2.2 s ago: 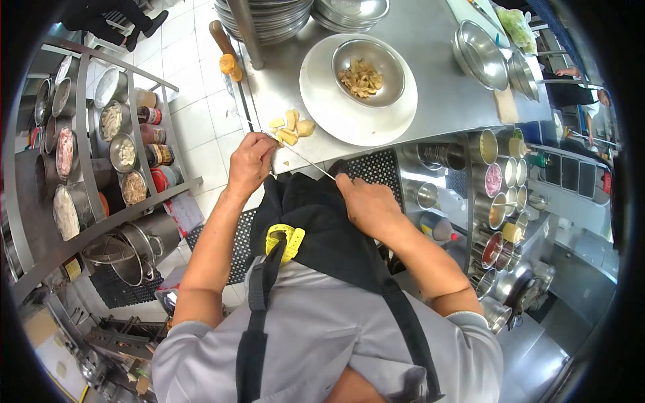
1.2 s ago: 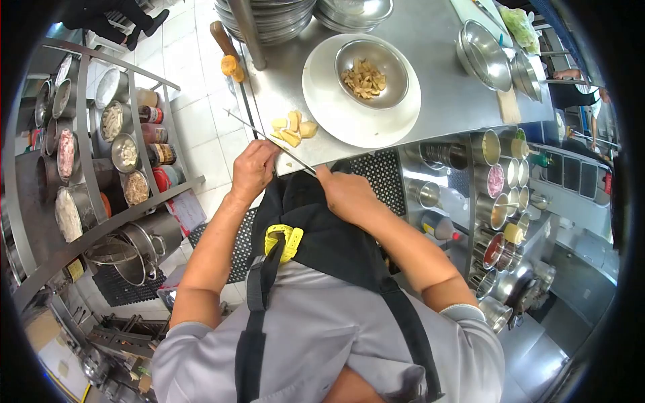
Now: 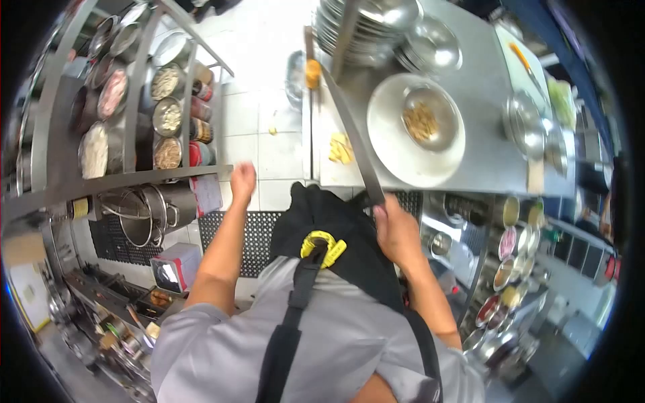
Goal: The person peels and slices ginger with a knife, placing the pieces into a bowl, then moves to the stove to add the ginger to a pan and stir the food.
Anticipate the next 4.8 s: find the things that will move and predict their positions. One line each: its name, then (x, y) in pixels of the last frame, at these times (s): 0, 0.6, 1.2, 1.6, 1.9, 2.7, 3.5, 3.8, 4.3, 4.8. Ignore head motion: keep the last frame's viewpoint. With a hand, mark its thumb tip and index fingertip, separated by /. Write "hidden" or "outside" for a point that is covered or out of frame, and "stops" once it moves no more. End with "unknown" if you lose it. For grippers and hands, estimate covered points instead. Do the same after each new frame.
long kitchen knife: (359, 149) (280, 165) (242, 150) (232, 145) (234, 145) (250, 164) (263, 178) (259, 177) (254, 166) (255, 178)
peeled ginger chunk: (272, 131) (272, 131) (272, 131) (272, 131) (216, 135) (244, 160) (244, 160) (244, 160) (247, 161) (240, 179)
left hand: (249, 165)/(249, 170) (262, 250)/(263, 251) (235, 200)/(232, 196) (241, 210)/(237, 205) (239, 209)/(234, 203) (243, 211)/(239, 205) (247, 175)/(245, 173) (242, 165)/(242, 163) (247, 161)/(245, 159) (238, 176)/(240, 178)
right hand: (378, 210)/(381, 198) (309, 209)/(305, 191) (249, 166)/(251, 156) (241, 157)/(240, 150) (242, 157)/(242, 151) (261, 177)/(260, 170) (267, 188)/(270, 181) (262, 185)/(264, 179) (258, 172)/(260, 168) (257, 193)/(261, 186)

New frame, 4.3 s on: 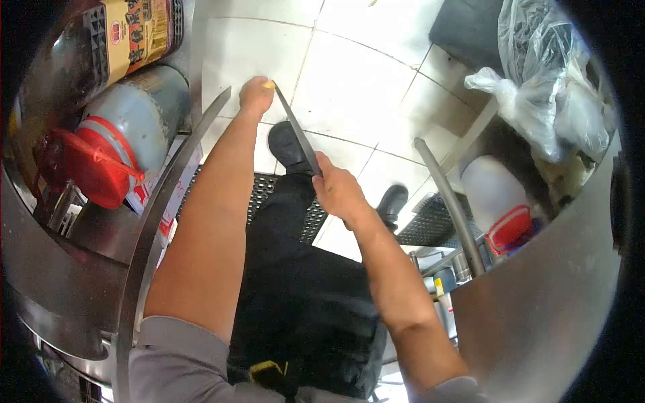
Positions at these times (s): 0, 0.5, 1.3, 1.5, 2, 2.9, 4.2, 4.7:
long kitchen knife: (305, 146) (342, 281) outside outside outside outside stops
peeled ginger chunk: (268, 85) (266, 190) outside outside outside stops
left hand: (270, 87)/(265, 78) (263, 186)/(263, 178) unknown
right hand: (319, 178)/(320, 154) (347, 331)/(357, 309) outside outside outside outside stops

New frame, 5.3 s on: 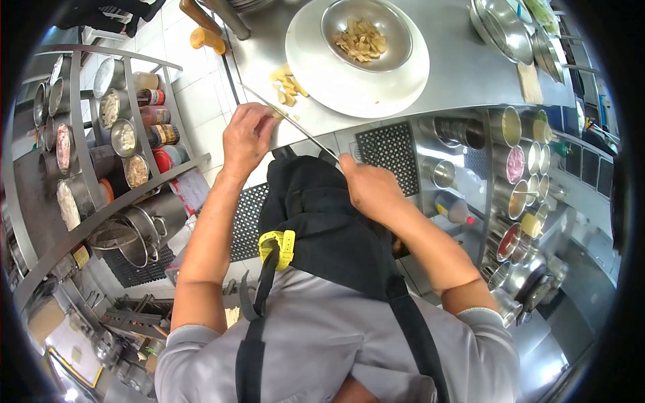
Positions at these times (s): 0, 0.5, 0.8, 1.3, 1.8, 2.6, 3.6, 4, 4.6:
long kitchen knife: (307, 134) (313, 140) (313, 132) (313, 133) (318, 139) (313, 134) (397, 105) (413, 113) (365, 157)
handful of ginger slices: (288, 86) (288, 86) (288, 86) (288, 86) (288, 86) (288, 86) (297, 81) (300, 79) hidden
left hand: (273, 120)/(271, 111) (270, 119)/(267, 114) (270, 118)/(268, 111) (272, 114)/(273, 109) (271, 114)/(272, 109) (269, 109)/(270, 104) (306, 88)/(290, 52) (302, 82)/(292, 63) (251, 63)/(249, 66)
right hand: (352, 177)/(350, 168) (364, 186)/(361, 175) (372, 188)/(368, 175) (367, 181)/(363, 170) (378, 191)/(372, 179) (358, 179)/(361, 168) (397, 167)/(397, 154) (408, 171)/(409, 155) (383, 235)/(383, 185)

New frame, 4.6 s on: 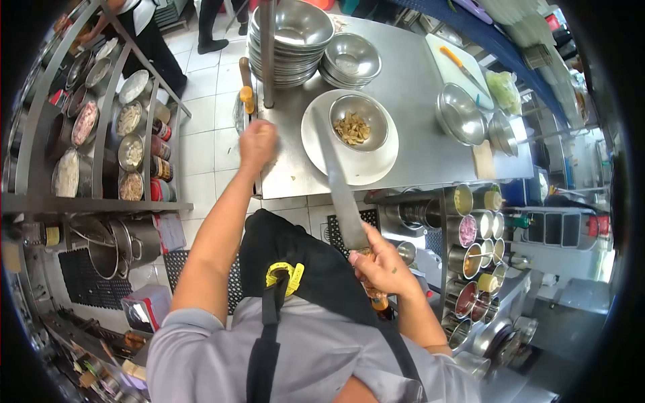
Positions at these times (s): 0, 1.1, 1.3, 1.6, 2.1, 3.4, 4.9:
handful of ginger slices: hidden (220, 187) (315, 274) (324, 354) outside outside hidden
left hand: (273, 128)/(271, 129) (231, 153)/(248, 165) (343, 269)/(352, 282) (383, 356)/(380, 365) outside outside outside
right hand: (353, 257)/(354, 224) (278, 247)/(307, 230) (325, 328)/(359, 320) (363, 374)/(377, 375) outside outside outside

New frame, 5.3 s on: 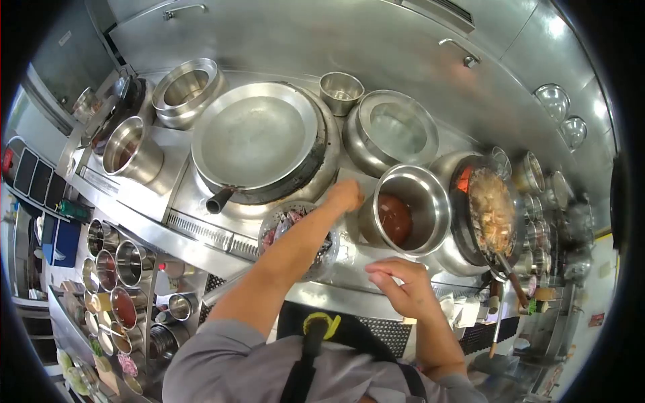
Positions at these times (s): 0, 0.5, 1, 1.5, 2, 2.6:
wooden-handled skimmer: (504, 265) (504, 265) (504, 265) (495, 254) (495, 255) (496, 246)
left hand: (362, 189)/(356, 188) (268, 130)/(259, 126) (492, 276)/(490, 273) (518, 279)/(513, 283) (513, 289)/(511, 286) (508, 288)/(506, 274)
right hand: (376, 273)/(372, 264) (409, 321)/(405, 316) (521, 335)/(516, 327) (515, 335)/(516, 323) (465, 322)/(461, 322) (472, 307)/(467, 306)

